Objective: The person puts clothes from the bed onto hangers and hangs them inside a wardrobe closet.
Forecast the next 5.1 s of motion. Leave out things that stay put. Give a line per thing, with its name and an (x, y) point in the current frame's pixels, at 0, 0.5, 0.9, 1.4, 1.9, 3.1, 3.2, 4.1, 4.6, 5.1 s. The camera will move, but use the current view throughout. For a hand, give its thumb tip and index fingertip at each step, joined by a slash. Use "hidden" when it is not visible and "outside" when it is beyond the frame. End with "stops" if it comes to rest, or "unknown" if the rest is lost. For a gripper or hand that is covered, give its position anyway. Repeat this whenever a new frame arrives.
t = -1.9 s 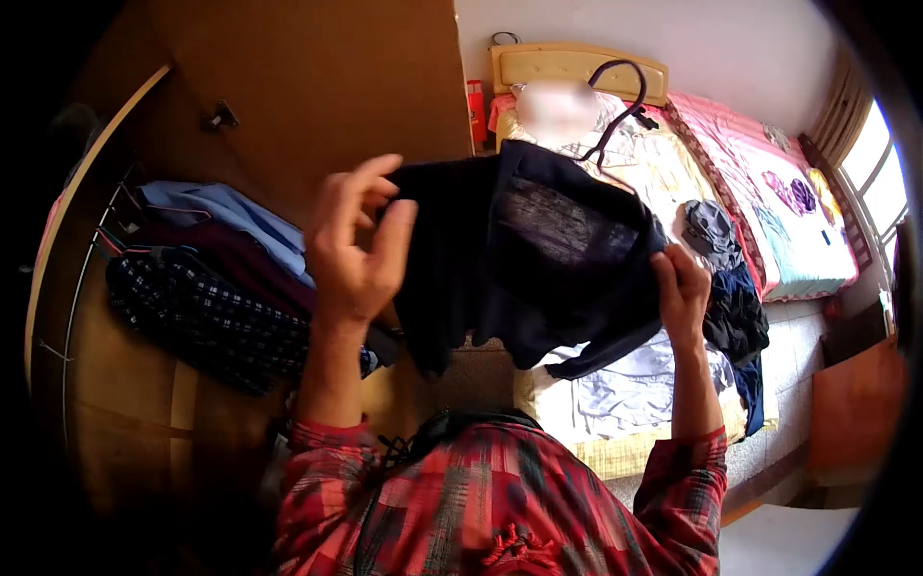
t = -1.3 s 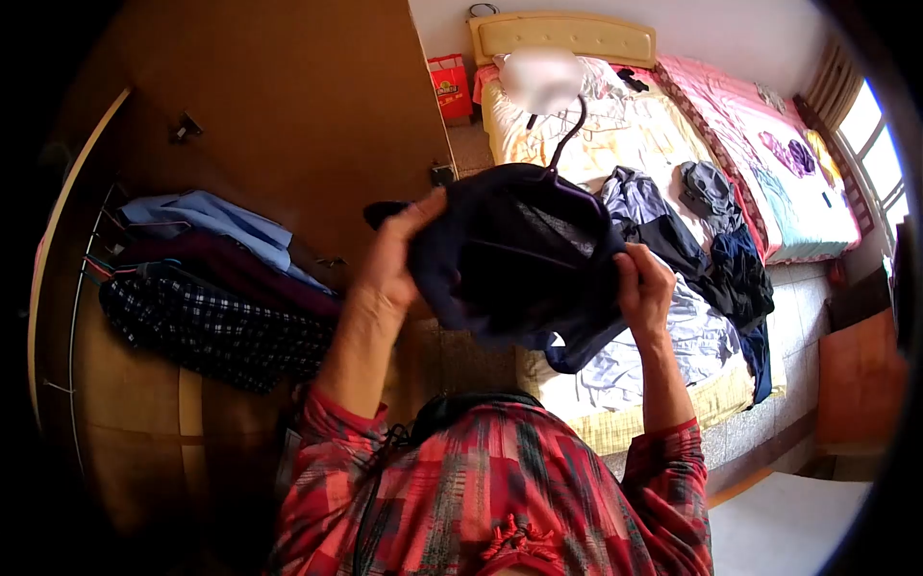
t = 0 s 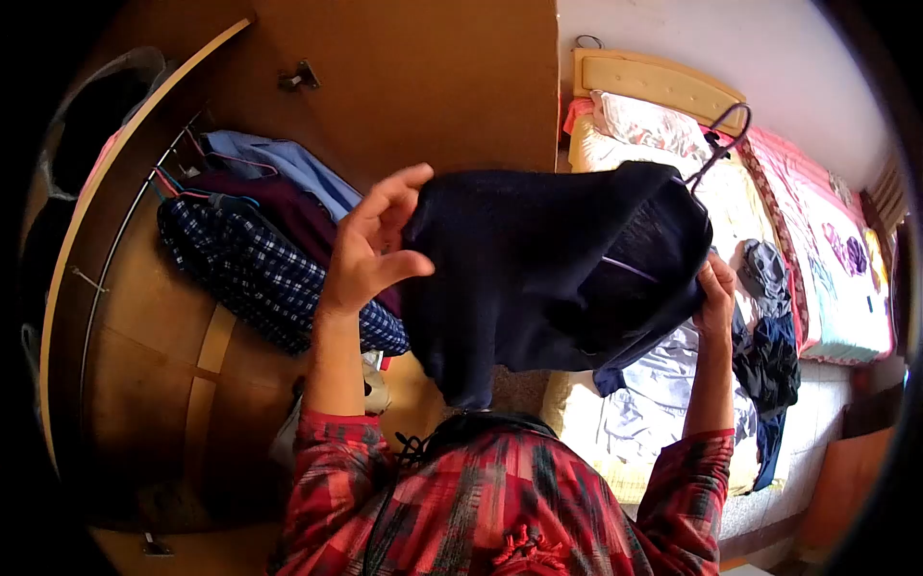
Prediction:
dark navy jacket: (555, 274) (524, 261) (437, 266) (355, 270) (269, 339) (190, 269) (197, 257) hidden hidden hidden
purple plastic hanger: (692, 183) (649, 147) (377, 168) (276, 182) (212, 276) (143, 205) hidden hidden hidden hidden
left hand: (443, 262)/(421, 173) (404, 222)/(398, 198) (319, 232)/(320, 224) (251, 262)/(249, 266) (211, 323)/(209, 310) (246, 306)/(244, 299) (268, 302)/(267, 295) (543, 277)/(551, 274) (569, 283)/(573, 280) (580, 288)/(579, 289)
right hand: (699, 260)/(689, 267) (688, 234)/(680, 239) (546, 183)/(531, 188) (453, 206)/(463, 197) (302, 290)/(313, 289) (209, 244)/(205, 223) (246, 257)/(239, 239) (599, 337)/(596, 337) (644, 264)/(643, 264) (649, 277)/(649, 280)

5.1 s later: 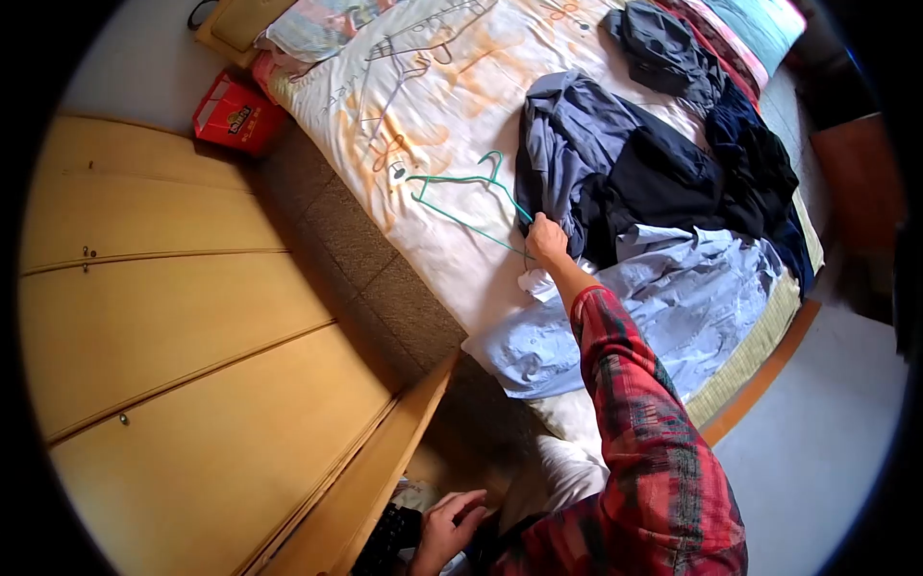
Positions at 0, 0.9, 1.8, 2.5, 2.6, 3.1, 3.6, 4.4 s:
green hanger: (476, 197) outside (674, 450) (664, 423) (669, 430) (656, 445) (650, 486) outside
black drawstring trousers: (753, 176) (753, 176) (753, 176) (755, 190) (766, 198) (687, 340) (646, 329) (676, 440)
left hand: (481, 507)/(479, 492) (546, 566)/(552, 551) (603, 487)/(600, 479) (614, 472)/(607, 464) (611, 476)/(607, 467) (614, 484)/(613, 471) (583, 517)/(578, 492) outside
right hand: (534, 223)/(536, 221) (625, 485)/(626, 480) (738, 239)/(740, 239) (735, 242)/(732, 244) (747, 256)/(747, 254) (614, 455)/(615, 446) (709, 324)/(709, 326) (673, 493)/(671, 484)

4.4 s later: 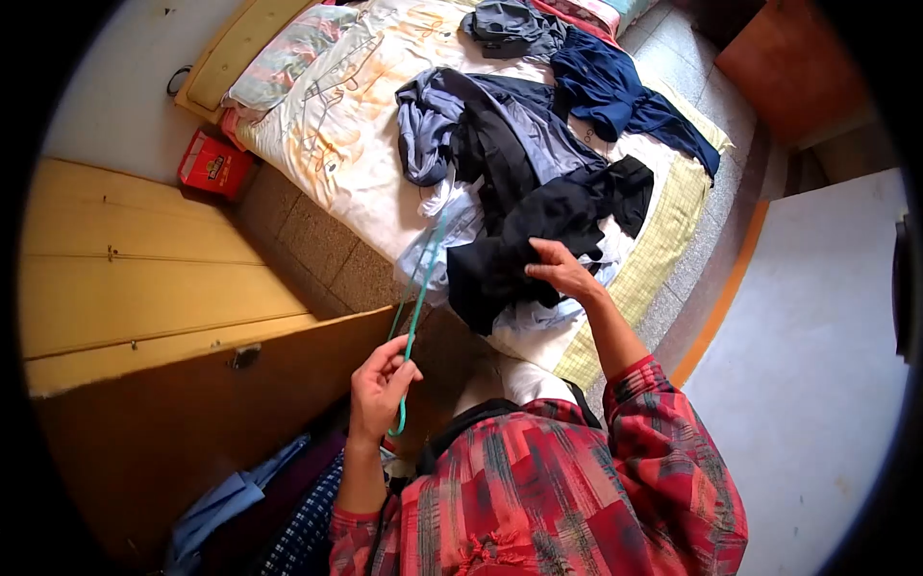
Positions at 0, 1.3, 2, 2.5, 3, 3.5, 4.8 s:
green hanger: (415, 317) (643, 357) (720, 310) (462, 349) (612, 346) (739, 335) (583, 390)
black drawstring trousers: (526, 245) (549, 280) (558, 368) (390, 480) (379, 107) (539, 491) (528, 558)
left hand: (411, 364)/(410, 338) (545, 305)/(549, 283) (442, 312)/(455, 259) (248, 432)/(224, 340) unknown
right hand: (524, 271)/(513, 260) (658, 390)/(657, 381) (661, 372)/(692, 351) (468, 401)/(462, 363) unknown

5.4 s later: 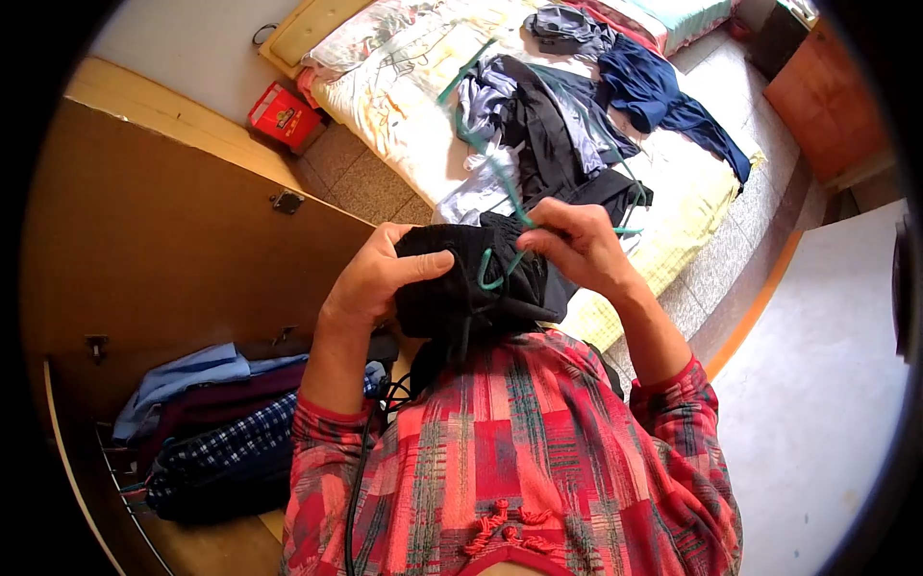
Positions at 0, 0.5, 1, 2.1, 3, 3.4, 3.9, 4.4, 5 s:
green hanger: (526, 216) (562, 174) (552, 272) (526, 276) (427, 150) (400, 148) (397, 158) (429, 162) (433, 216)
black drawstring trousers: (483, 274) (509, 267) (505, 280) (484, 277) (453, 242) (457, 256) (462, 261) (494, 244) (497, 216)
left hand: (452, 257)/(458, 247) (434, 305)/(451, 272) (435, 327)/(441, 308) (407, 253)/(417, 255) (304, 220)/(320, 210) (306, 226)/(313, 217) (299, 227)/(305, 221) (327, 229)/(341, 235) (373, 246)/(373, 235)
right hand: (522, 241)/(535, 232) (562, 213)/(553, 173) (591, 293)/(585, 273) (552, 282)/(534, 273) (512, 209)/(494, 163) (456, 274)/(411, 234) (532, 285)/(510, 271) (628, 226)/(632, 203) (627, 206)/(622, 182)

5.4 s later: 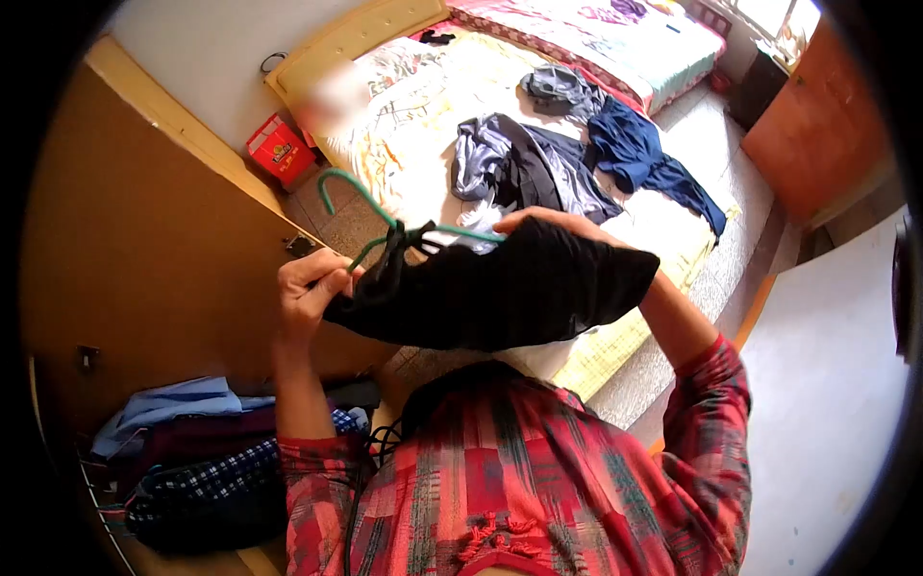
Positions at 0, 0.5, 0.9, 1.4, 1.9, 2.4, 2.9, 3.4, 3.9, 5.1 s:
green hanger: (411, 233) (222, 107) (106, 252) (65, 389) hidden hidden hidden (134, 558) hidden hidden
black drawstring trousers: (505, 295) (433, 173) (384, 155) (149, 354) (154, 500) (200, 569) (198, 572) (198, 571) (160, 547) hidden
left hand: (348, 271)/(356, 271) (208, 131)/(230, 123) unknown
right hand: (530, 253)/(510, 231) outside outside unknown

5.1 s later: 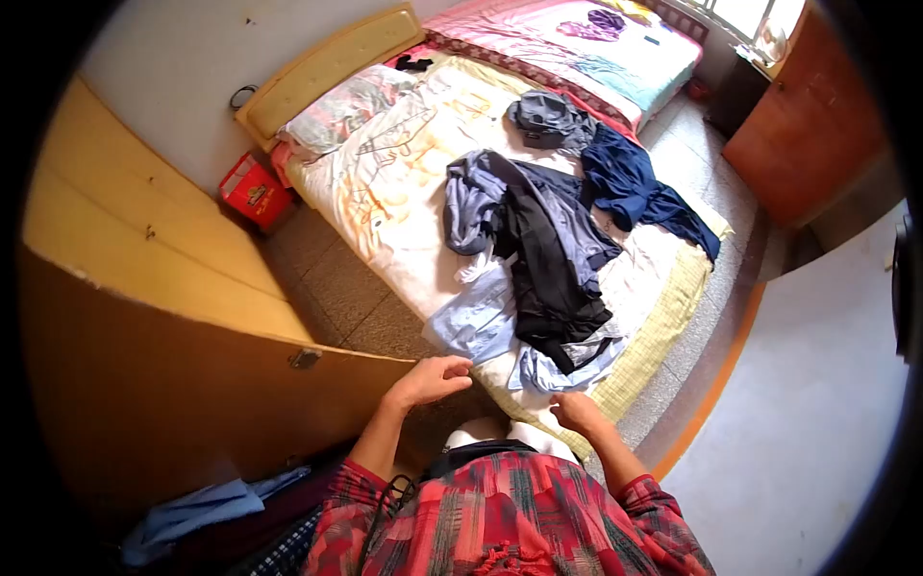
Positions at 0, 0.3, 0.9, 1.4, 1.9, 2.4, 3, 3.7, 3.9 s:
black garment: (548, 288) (548, 288) (548, 288) (548, 288) (528, 278) (536, 283) (532, 283) (584, 317) (604, 319)
light blue shirt: (480, 320) (480, 320) (480, 320) (480, 320) (480, 320) (480, 320) (480, 320) (517, 308) (529, 304)
pair of thin hangers, brown and lavender: (392, 151) (392, 151) (392, 151) (392, 151) (392, 151) (390, 145) (405, 191) (434, 191) (434, 177)
left hand: (466, 383)/(469, 366) (493, 342)/(492, 332) (464, 254)/(467, 254) (408, 189)/(408, 193) (391, 181)/(383, 172) (410, 162)/(403, 149) (430, 184)/(426, 191) (442, 192)/(435, 199) (446, 180)/(438, 185)
right hand: (552, 410)/(553, 404) (556, 388)/(556, 385) (533, 269)/(536, 272) (508, 212)/(508, 209) (502, 217)/(515, 205) (508, 218)/(517, 207) (507, 215)/(518, 207) (592, 291)/(598, 284) (623, 290)/(623, 290)

